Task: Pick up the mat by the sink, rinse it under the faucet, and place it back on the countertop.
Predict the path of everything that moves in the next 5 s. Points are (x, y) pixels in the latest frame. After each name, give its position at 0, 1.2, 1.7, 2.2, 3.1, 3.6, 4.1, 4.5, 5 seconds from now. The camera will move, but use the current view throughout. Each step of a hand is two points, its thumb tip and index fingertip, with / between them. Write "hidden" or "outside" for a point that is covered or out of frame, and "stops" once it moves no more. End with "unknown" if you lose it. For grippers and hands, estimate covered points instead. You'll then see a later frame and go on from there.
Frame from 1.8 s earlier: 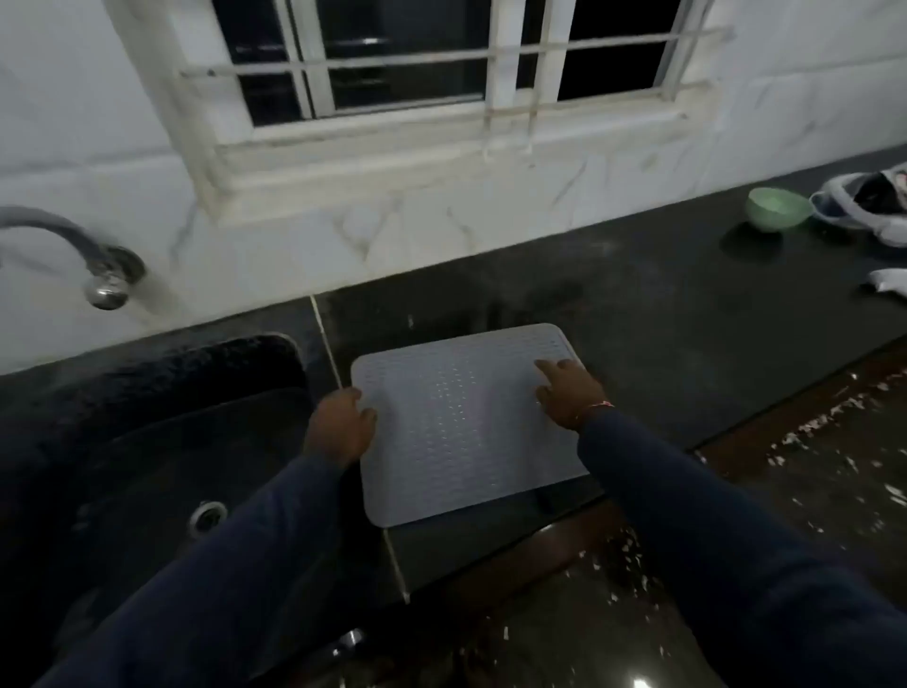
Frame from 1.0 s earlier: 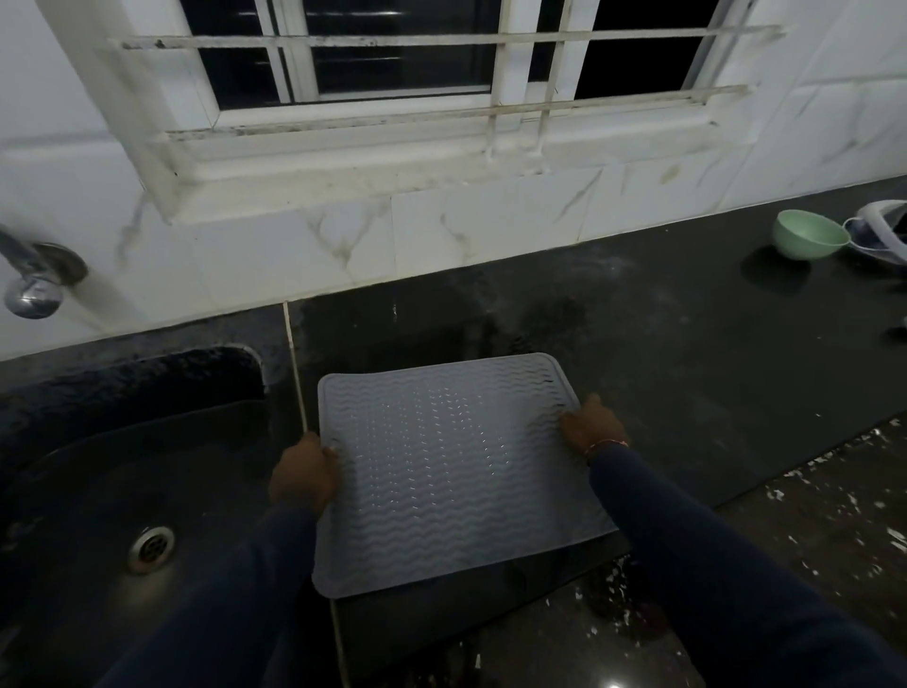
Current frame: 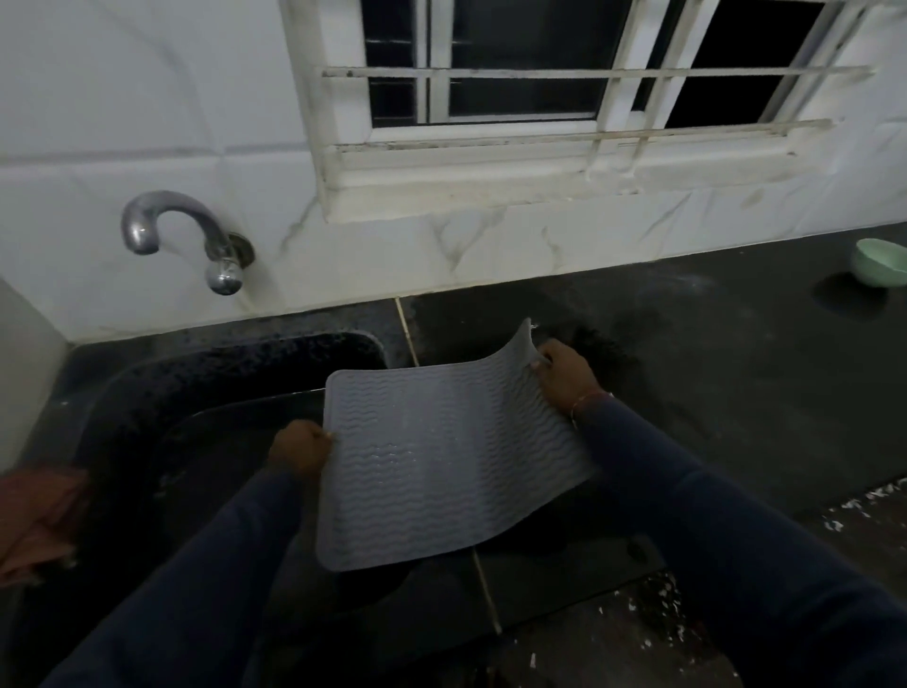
gray silicone mat: (437, 457) (231, 291) (242, 304) (250, 299) (236, 378) (402, 320) (530, 429) (565, 443) (563, 445)
left hand: (328, 438)/(324, 452) (72, 108)/(84, 113) (27, 106)/(53, 115) (18, 116)/(30, 123) (80, 253)/(95, 259) (395, 159)/(398, 135) (427, 462)/(404, 477) (461, 482)/(453, 495) (449, 489)/(430, 497)
right hand: (538, 360)/(534, 369) (278, 143)/(310, 141) (280, 134)/(294, 134) (274, 122)/(290, 116) (290, 279)/(278, 290) (519, 262)/(515, 272) (664, 440)/(665, 459) (703, 447)/(702, 469) (700, 467)/(717, 473)

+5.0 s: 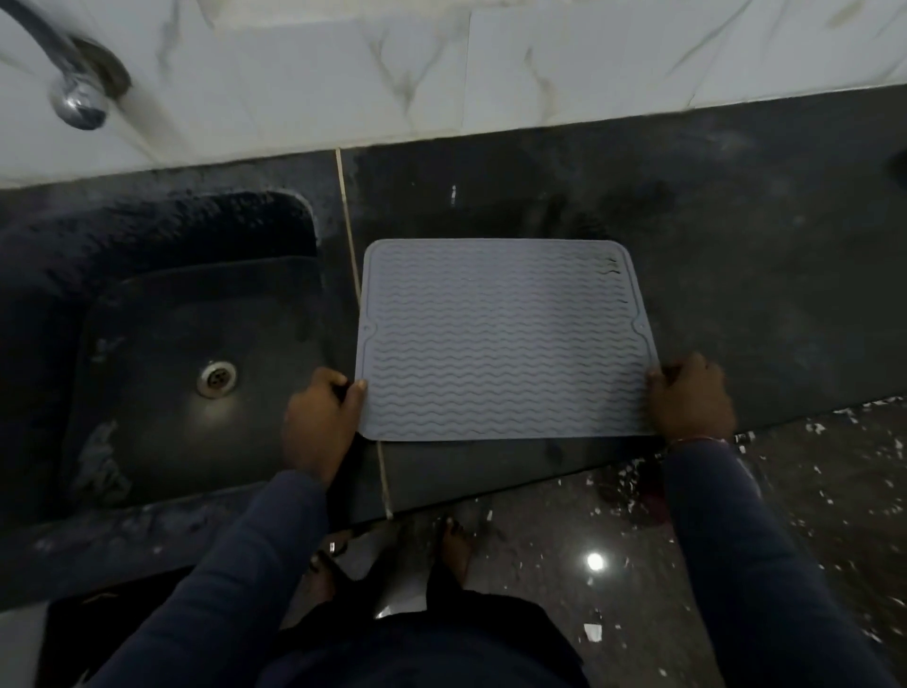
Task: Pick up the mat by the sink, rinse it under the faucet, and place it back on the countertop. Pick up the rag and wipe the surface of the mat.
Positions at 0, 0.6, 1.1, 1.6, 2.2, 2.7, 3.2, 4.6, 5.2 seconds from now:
red checkered rag: outside outside outside (286, 368) (504, 419) (556, 404) (498, 418) (534, 415) (629, 423)
left hand: (359, 378)/(341, 384) (85, 401)/(73, 407) outside (214, 390)/(252, 376) (449, 373)/(452, 368) (471, 376)/(459, 347) (461, 368)/(462, 347) (461, 366)/(462, 343) (463, 366)/(463, 338)
right hand: (653, 372)/(672, 380) (202, 397)/(222, 403) (100, 430)/(116, 431) (277, 344)/(255, 345) (517, 391)/(537, 375) (539, 438)/(543, 384) (475, 455)/(480, 408) (512, 412)/(525, 387) (604, 395)/(619, 419)

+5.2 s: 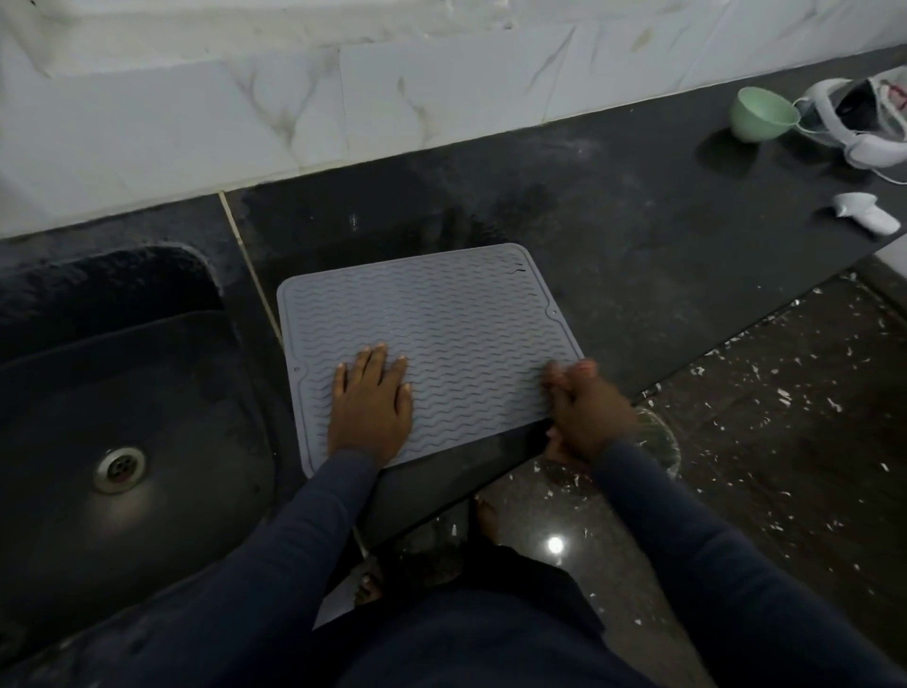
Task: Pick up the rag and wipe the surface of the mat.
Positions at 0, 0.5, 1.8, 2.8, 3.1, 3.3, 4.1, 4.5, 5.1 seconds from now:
red checkered rag: (565, 400) (572, 398) (441, 429) (549, 391) (570, 413) (567, 384) (434, 413) (565, 376) (456, 404)
right hand: (540, 380)/(556, 398) (574, 398)/(579, 392) (430, 432)/(435, 418) (533, 375)/(548, 382) (555, 412)/(569, 397) (554, 372)/(573, 379) (430, 418)/(426, 375) (556, 367)/(563, 349) (448, 403)/(453, 391)

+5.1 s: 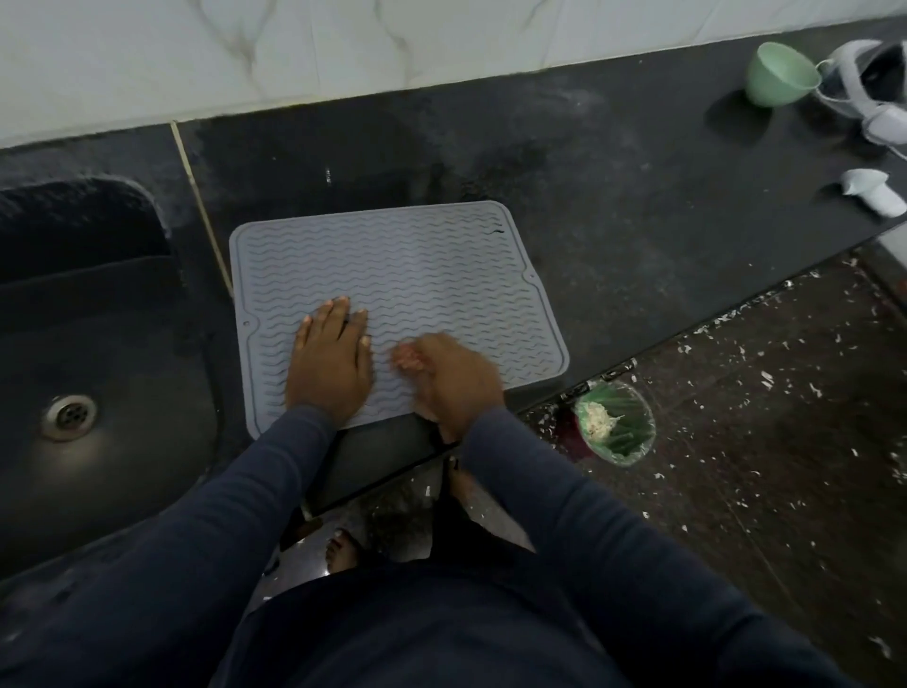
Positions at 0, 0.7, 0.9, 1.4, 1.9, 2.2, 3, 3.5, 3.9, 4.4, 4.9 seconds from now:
red checkered rag: (414, 369) (545, 336) (482, 324) (513, 319) (550, 348) (474, 389) (545, 309) (549, 306) (475, 310) (428, 327) (415, 344)
left hand: (361, 339)/(357, 316) (357, 337)/(357, 318) (357, 338)/(357, 317) (356, 340)/(357, 315) (364, 341)/(367, 317) (367, 342)/(366, 317) (371, 318)/(362, 296) (368, 321)/(362, 297) (371, 323)/(362, 298) (366, 302)/(353, 285) (363, 302)/(351, 281)
right hand: (405, 368)/(411, 356) (531, 320)/(540, 315) (464, 308)/(476, 301) (508, 295)/(519, 295) (541, 319)/(557, 320) (458, 404)/(462, 364) (537, 279)/(548, 285) (538, 272)/(550, 277) (468, 309)/(468, 285) (423, 340)/(420, 305) (412, 353)/(410, 323)

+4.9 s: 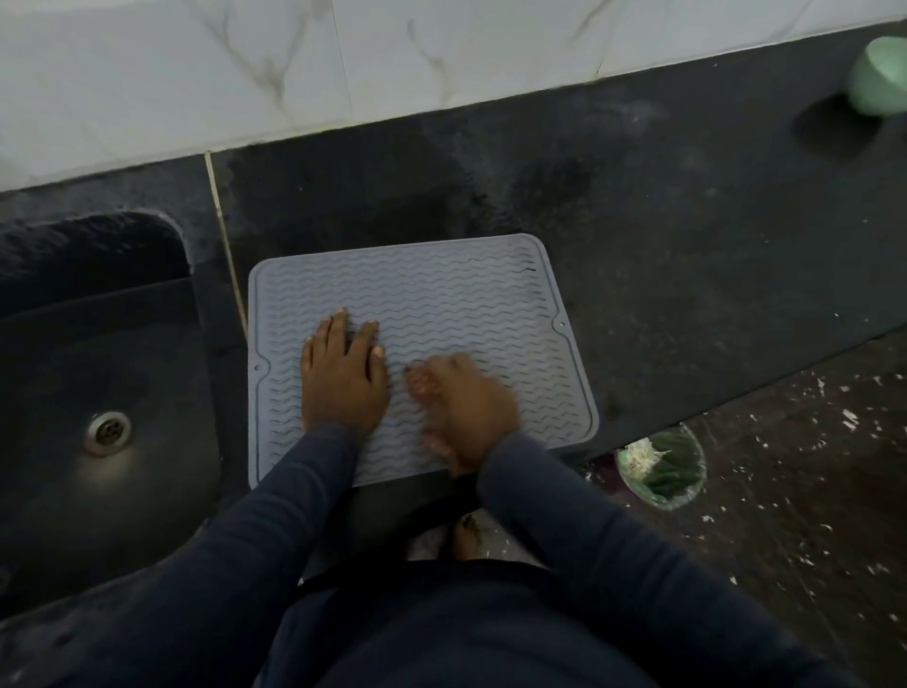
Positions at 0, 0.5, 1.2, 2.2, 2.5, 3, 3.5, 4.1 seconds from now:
red checkered rag: (425, 400) (390, 375) (490, 341) (381, 340) (541, 300) (530, 294) (521, 307) (515, 294)
left hand: (375, 350)/(367, 323) (372, 355)/(368, 324) (368, 354)/(359, 320) (367, 327)/(351, 299) (364, 326)/(352, 302) (363, 327)/(347, 299) (363, 325)/(347, 300) (368, 330)/(358, 300)
right hand: (420, 411)/(421, 377) (379, 381)/(383, 342) (476, 323)/(489, 316) (372, 330)/(375, 307) (539, 264)/(552, 265) (524, 271)/(540, 257) (504, 280)/(518, 278) (505, 255)/(515, 257)

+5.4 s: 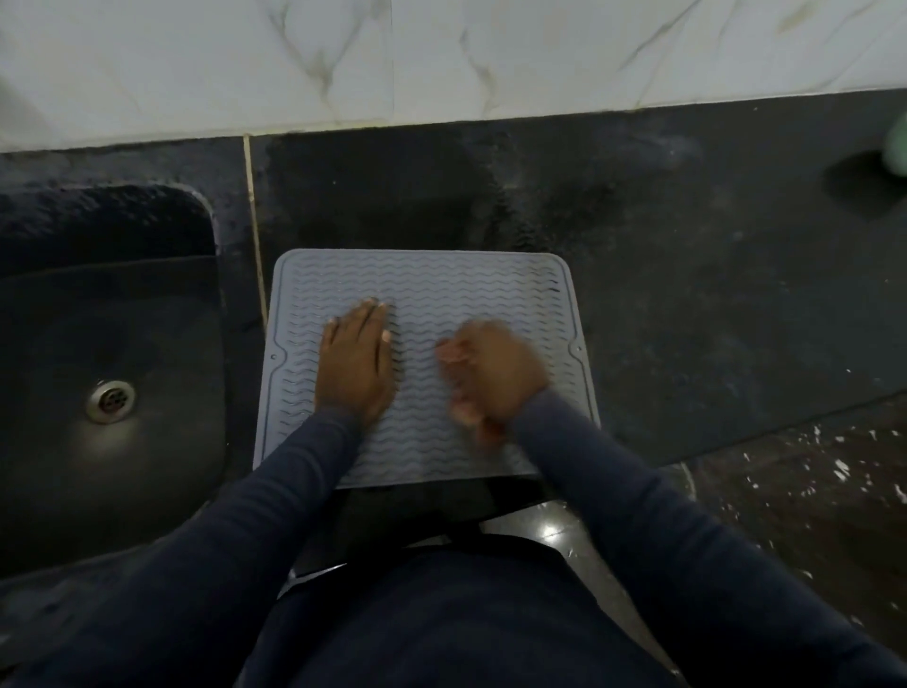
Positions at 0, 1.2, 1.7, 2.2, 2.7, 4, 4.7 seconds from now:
red checkered rag: (459, 383) (441, 481) (451, 380) (543, 327) (519, 290) (551, 277) (550, 288)
left hand: (384, 331)/(381, 305) (381, 395)/(381, 362) (393, 339)/(386, 321) (405, 327)/(386, 303) (396, 287)/(381, 259) stops
right hand: (444, 361)/(457, 358) (428, 492)/(436, 443) (435, 364)/(441, 354) (519, 303)/(538, 310) (508, 272)/(506, 256) (543, 241)/(563, 257) (545, 259)/(560, 264)

